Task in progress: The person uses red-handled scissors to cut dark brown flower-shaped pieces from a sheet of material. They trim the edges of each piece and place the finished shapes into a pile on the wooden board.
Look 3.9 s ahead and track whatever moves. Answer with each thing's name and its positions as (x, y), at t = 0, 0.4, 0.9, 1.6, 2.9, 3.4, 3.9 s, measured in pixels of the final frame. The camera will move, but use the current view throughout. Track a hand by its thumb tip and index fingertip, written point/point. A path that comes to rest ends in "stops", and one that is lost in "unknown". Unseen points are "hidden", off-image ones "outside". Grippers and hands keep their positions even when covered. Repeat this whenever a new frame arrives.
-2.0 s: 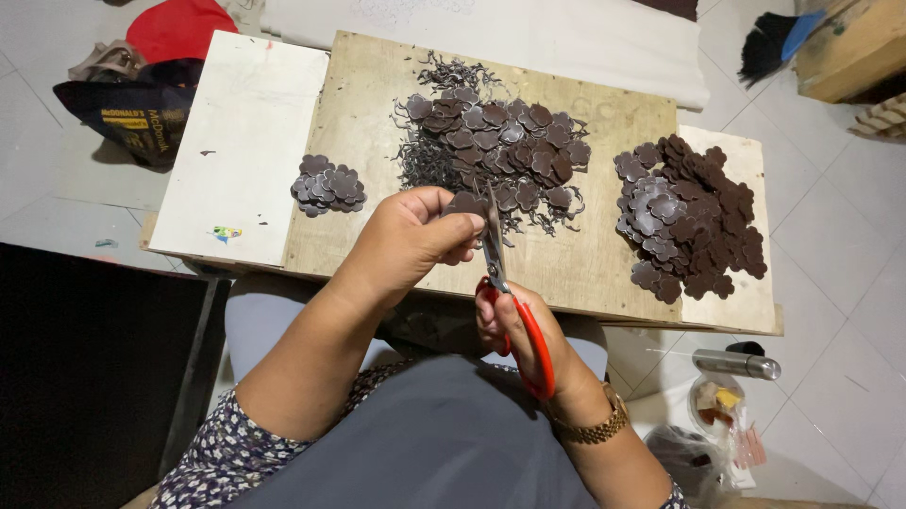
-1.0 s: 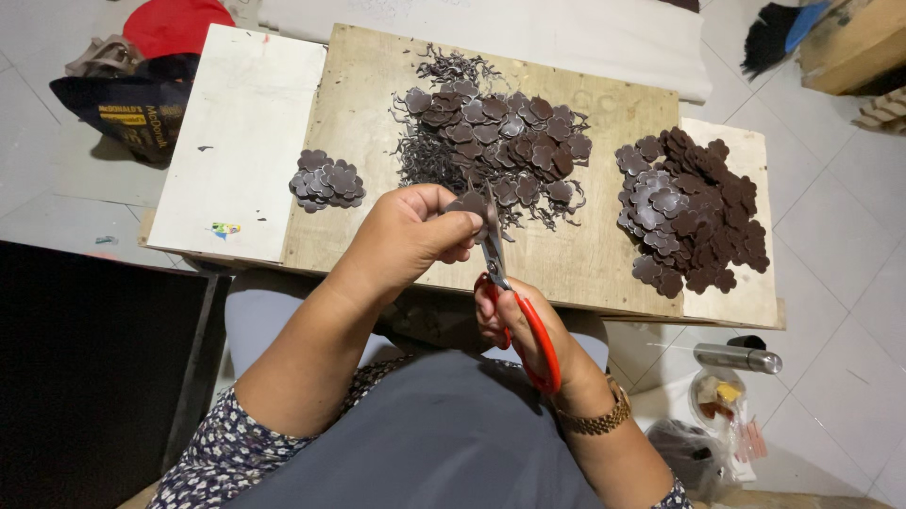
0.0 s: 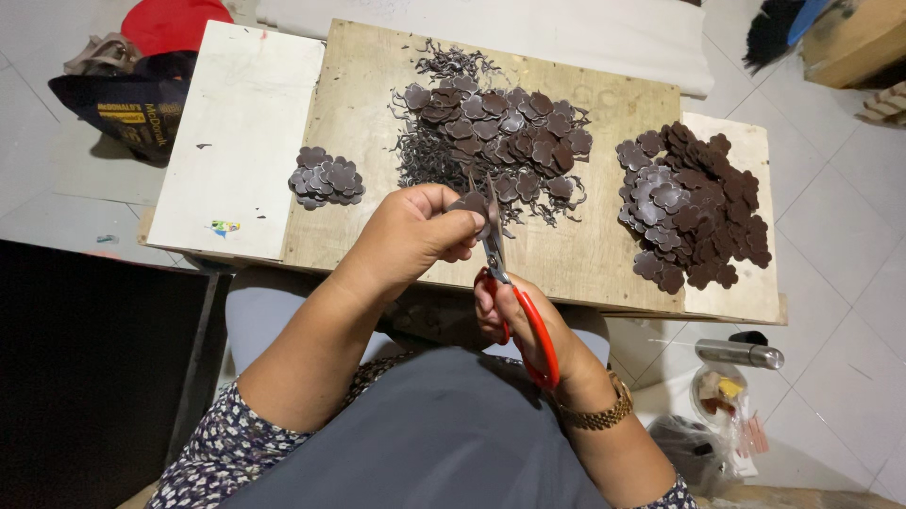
dark brown flower-shaped piece: (470, 212) (480, 218) (489, 221) (493, 224) (483, 216) (473, 212) (463, 210)
left hand: (476, 216)/(469, 225) (484, 224)/(477, 231) (491, 226)/(488, 239) (492, 228)/(486, 240) (489, 216)/(487, 225) (476, 210)/(478, 217) (477, 213)/(476, 221)
right hand: (500, 287)/(486, 310) (501, 297)/(475, 305) (511, 295)/(477, 294) (512, 289)/(478, 294) (509, 283)/(496, 310) stops

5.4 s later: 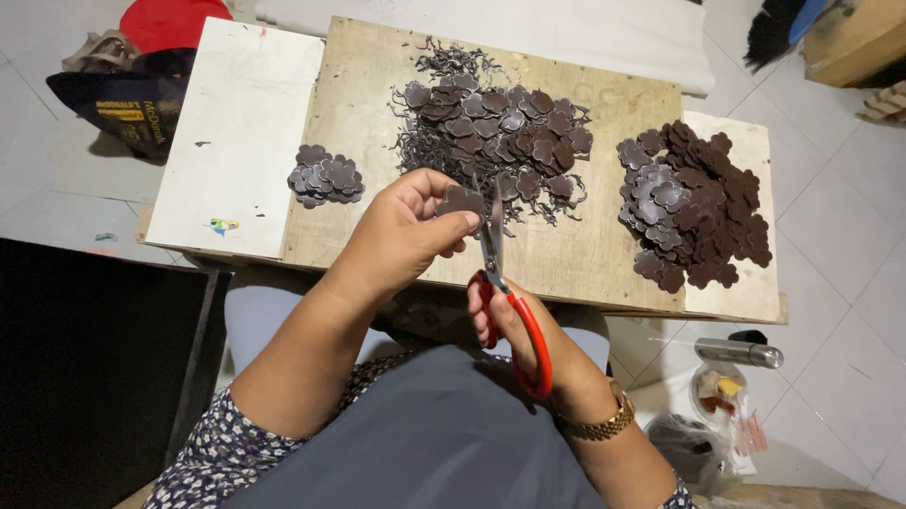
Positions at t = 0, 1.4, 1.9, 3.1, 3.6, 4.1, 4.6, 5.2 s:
dark brown flower-shaped piece: (460, 206) (460, 212) (462, 209) (489, 225) (488, 222) (472, 210) stops
left hand: (472, 216)/(466, 203) (472, 231)/(459, 199) (468, 219)/(455, 197) (489, 227)/(482, 233) (490, 224)/(479, 229) (468, 209)/(470, 217) stops

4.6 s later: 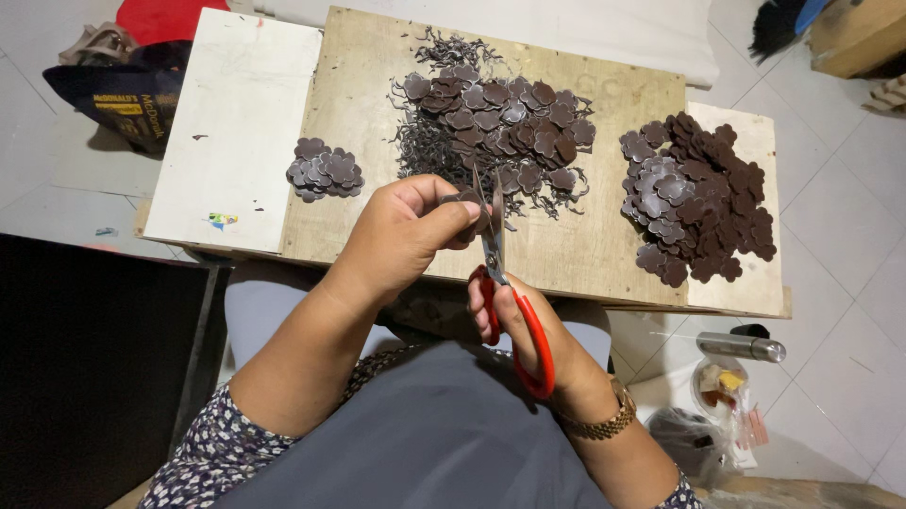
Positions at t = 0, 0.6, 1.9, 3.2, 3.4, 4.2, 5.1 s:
left hand: (470, 204)/(470, 217) (471, 203)/(469, 215) (481, 210)/(487, 209) (474, 219)/(475, 224) (472, 220)/(478, 225) (472, 219)/(478, 222) (475, 218)/(474, 217)

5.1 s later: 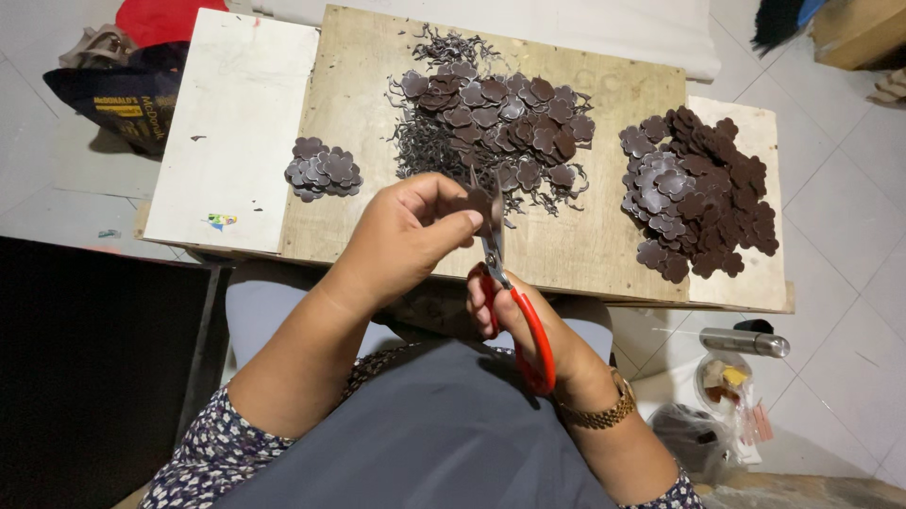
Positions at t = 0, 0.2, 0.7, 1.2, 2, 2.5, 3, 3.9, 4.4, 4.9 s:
dark brown flower-shaped piece: (476, 209) (477, 213) (482, 215) (487, 216) (491, 216) (474, 209) (472, 211) (457, 207) (451, 198) (456, 193)
left hand: (474, 215)/(472, 214) (476, 221)/(474, 220) (484, 227)/(482, 221) (483, 219)/(483, 221) (490, 216)/(484, 223) (470, 205)/(473, 213) (473, 207)/(476, 217) (465, 208)/(465, 214) (465, 207)/(464, 202) (464, 202)/(458, 195)
right hand: (501, 294)/(478, 308) (504, 293)/(478, 310) (511, 295)/(472, 292) (509, 287)/(473, 298) (513, 273)/(492, 300) (505, 287)/(478, 308) (502, 282)/(482, 308) stops

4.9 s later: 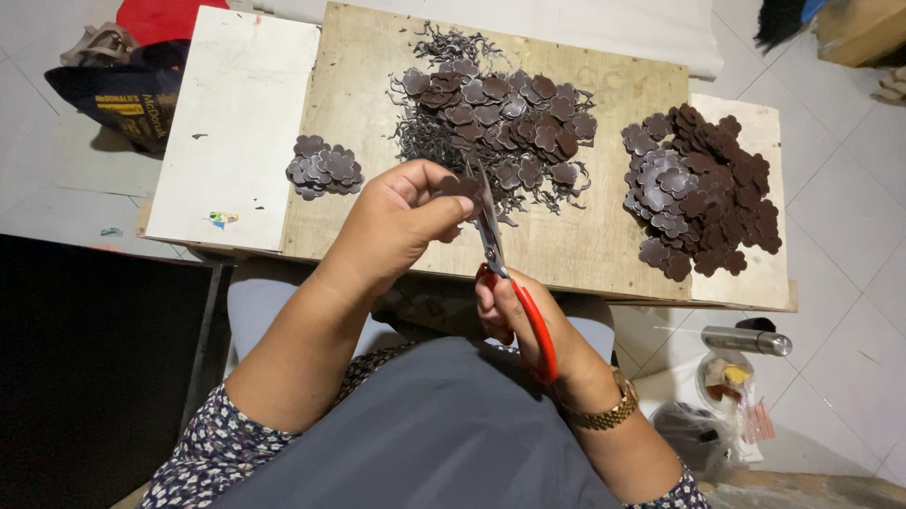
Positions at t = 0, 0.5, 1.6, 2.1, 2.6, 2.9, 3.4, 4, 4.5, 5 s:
dark brown flower-shaped piece: (459, 192) (457, 195) (466, 200) (463, 199) (462, 193) (461, 192) (472, 198) (479, 211) (488, 217) (488, 218)
left hand: (466, 201)/(460, 194) (465, 204)/(459, 196) (476, 212)/(464, 190) (473, 209)/(458, 184) (466, 206)/(451, 179) (467, 205)/(449, 178) (475, 211)/(456, 184) (483, 223)/(472, 205) (484, 222)/(480, 219) (483, 221)/(482, 217)
right hand: (499, 282)/(487, 311) (498, 285)/(490, 310) (498, 288)/(477, 307) (502, 284)/(485, 311) (500, 288)/(487, 315) (498, 287)/(485, 314) (504, 290)/(485, 311) (505, 294)/(476, 304) (512, 298)/(475, 300) (509, 290)/(476, 300)

